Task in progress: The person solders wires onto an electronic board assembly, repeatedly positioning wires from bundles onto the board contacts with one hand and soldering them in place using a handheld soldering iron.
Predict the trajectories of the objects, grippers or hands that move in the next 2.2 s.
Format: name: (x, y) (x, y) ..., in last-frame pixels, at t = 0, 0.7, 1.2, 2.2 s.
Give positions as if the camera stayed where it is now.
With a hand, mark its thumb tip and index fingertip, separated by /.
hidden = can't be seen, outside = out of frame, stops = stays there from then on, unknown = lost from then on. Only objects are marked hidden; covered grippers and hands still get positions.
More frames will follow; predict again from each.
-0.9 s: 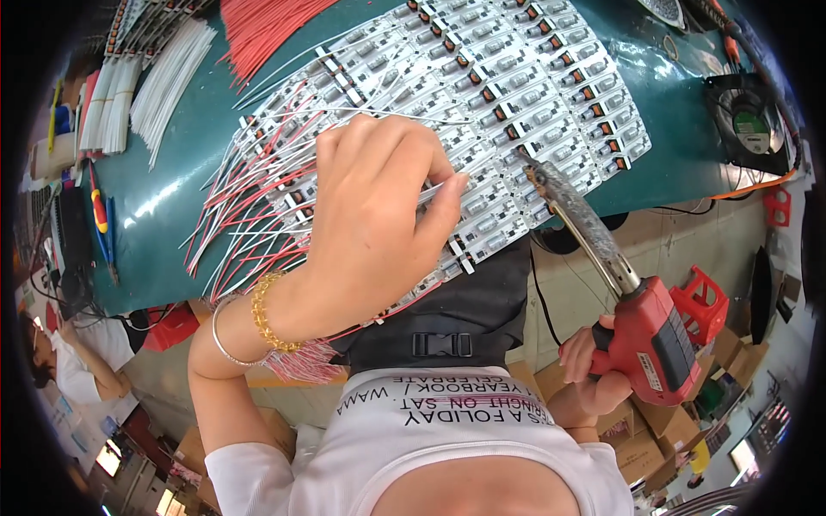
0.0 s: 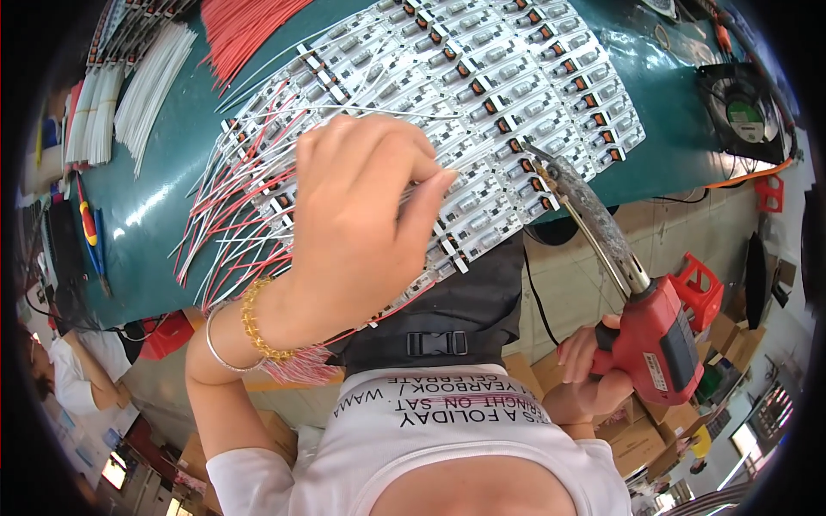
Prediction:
red soldering iron gun: (643, 307) (614, 327) (634, 320) (631, 335)
thin white wire: (416, 184) (425, 206) (420, 206) (484, 206)
left hand: (427, 177)/(424, 179) (443, 198)/(438, 200) (441, 195)/(439, 199) (456, 213)/(455, 224)
right hand: (622, 392)/(605, 298) (580, 384)/(586, 346) (606, 404)/(602, 311) (611, 417)/(602, 322)

